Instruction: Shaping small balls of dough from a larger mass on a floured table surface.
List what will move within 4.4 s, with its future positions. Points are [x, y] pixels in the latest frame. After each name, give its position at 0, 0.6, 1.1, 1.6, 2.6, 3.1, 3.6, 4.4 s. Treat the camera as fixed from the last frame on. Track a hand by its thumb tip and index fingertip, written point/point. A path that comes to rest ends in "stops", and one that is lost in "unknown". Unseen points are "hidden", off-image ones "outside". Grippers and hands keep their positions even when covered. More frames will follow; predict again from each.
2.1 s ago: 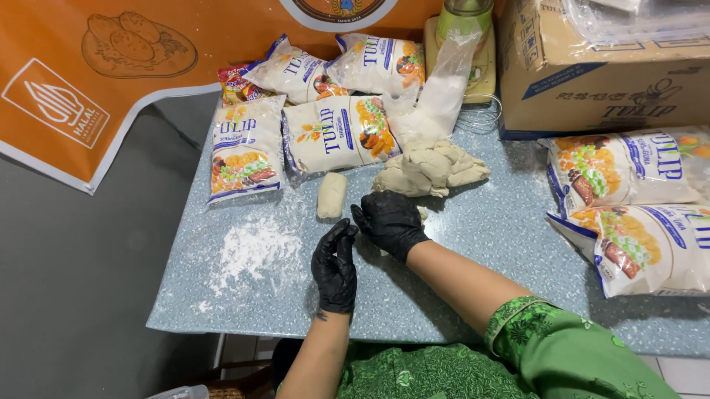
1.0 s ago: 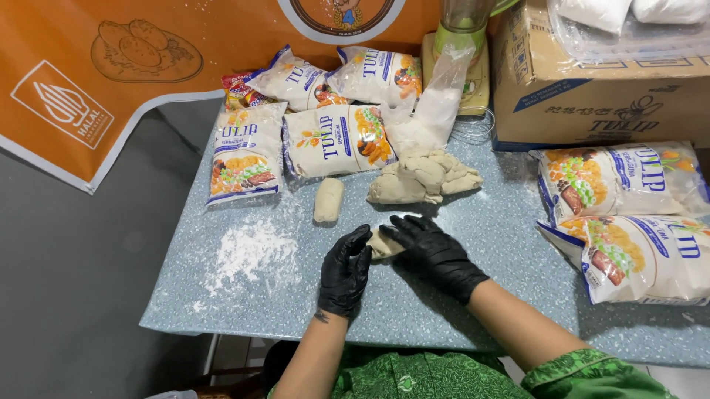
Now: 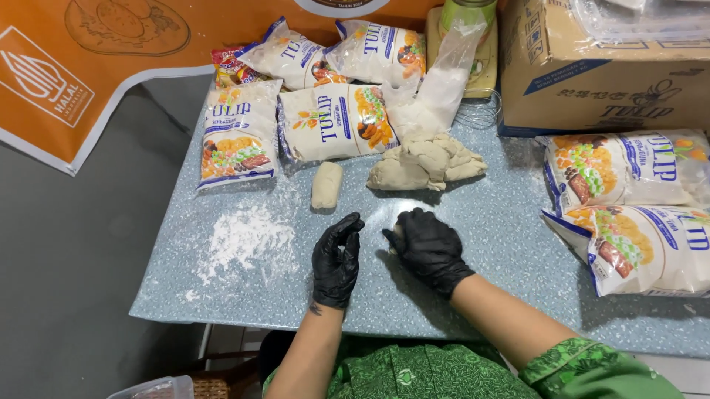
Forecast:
small lump of pale dough: [406, 233] [407, 237] [408, 242] [422, 257] [428, 251] [425, 266] [427, 249] [417, 226]
left hand: [355, 232]/[357, 220] [352, 231]/[357, 223] [389, 237]/[382, 212] [417, 275]/[417, 244] [411, 265]/[420, 234] [426, 268]/[419, 238] [441, 262]/[434, 238] [422, 227]/[418, 211]
right hand: [388, 231]/[397, 216] [365, 215]/[371, 189] [423, 228]/[417, 219] [432, 268]/[427, 249] [443, 260]/[435, 235] [441, 246]/[435, 234] [435, 259]/[429, 240] [420, 219]/[416, 204]

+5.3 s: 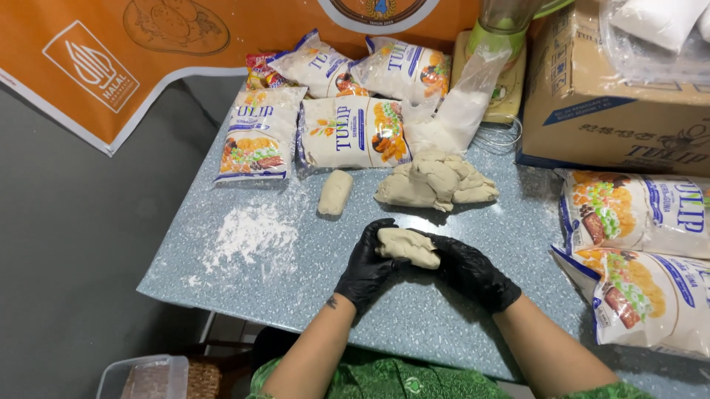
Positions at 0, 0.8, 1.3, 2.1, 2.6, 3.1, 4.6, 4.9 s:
small lump of pale dough: [407, 247] [407, 256] [389, 265] [426, 277] [419, 262] [409, 265] [425, 253] [438, 253]
left hand: [406, 258]/[389, 218] [409, 275]/[398, 233] [349, 233]/[388, 228] [408, 251]/[419, 238] [394, 235]/[406, 226] [395, 239]/[419, 229] [375, 220]/[380, 207] [459, 266]/[456, 240]
right hand: [416, 261]/[417, 233] [410, 252]/[410, 239] [388, 260]/[387, 255] [422, 256]/[419, 248] [450, 232]/[423, 243] [411, 261]/[408, 238] [438, 224]/[437, 212] [476, 202]/[470, 195]

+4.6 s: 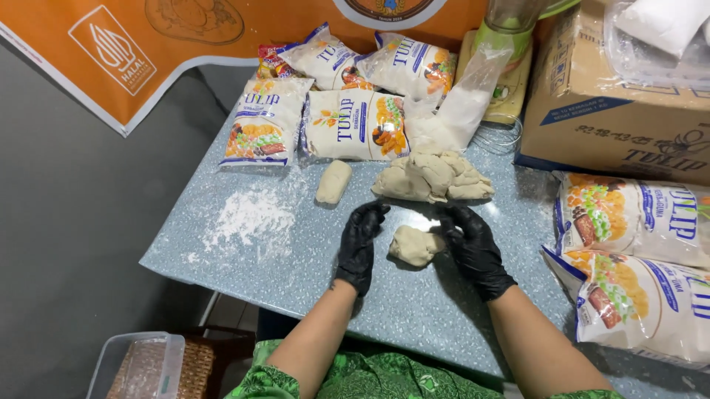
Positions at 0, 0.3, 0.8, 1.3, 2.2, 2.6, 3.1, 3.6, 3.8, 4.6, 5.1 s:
small lump of pale dough: [415, 245] [429, 248] [409, 242] [389, 236] [395, 264] [403, 261] [413, 257] [402, 259] [398, 260] [393, 227] [398, 250]
left hand: [367, 210]/[374, 198] [448, 261]/[447, 235] [461, 259]/[470, 223] [405, 229]/[403, 222] [411, 274]/[415, 254] [424, 288]/[433, 248] [431, 256]/[438, 225] [430, 254]/[432, 229] [420, 258]/[400, 251] [413, 240]/[396, 225] [413, 242]/[393, 237]
right hand: [429, 218]/[429, 207] [469, 199]/[464, 192] [483, 200]/[483, 189] [484, 199]/[482, 190] [484, 206]/[488, 189] [436, 233]/[433, 226] [442, 226]/[438, 220] [460, 217]/[454, 211] [462, 219]/[456, 213] [461, 217]/[454, 210] [458, 216]/[450, 212]

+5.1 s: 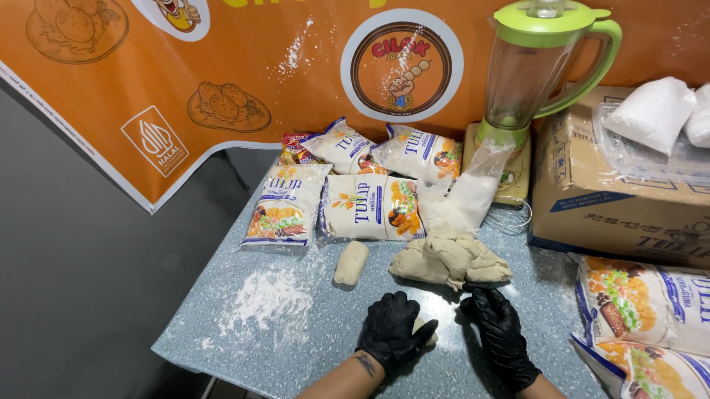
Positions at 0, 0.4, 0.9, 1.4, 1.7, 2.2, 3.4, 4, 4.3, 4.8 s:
small lump of pale dough: [418, 330] [419, 328] [421, 325] [422, 321] [413, 328] [400, 337] [403, 307] [389, 339] [390, 335] [393, 329]
left hand: [435, 324]/[412, 317] [445, 365]/[433, 346] [452, 339]/[441, 335] [441, 310]/[448, 312] [432, 324]/[441, 317] [412, 354]/[399, 340] [440, 310]/[432, 312] [400, 345]/[399, 320] [426, 364]/[415, 318] [458, 333]/[445, 299]

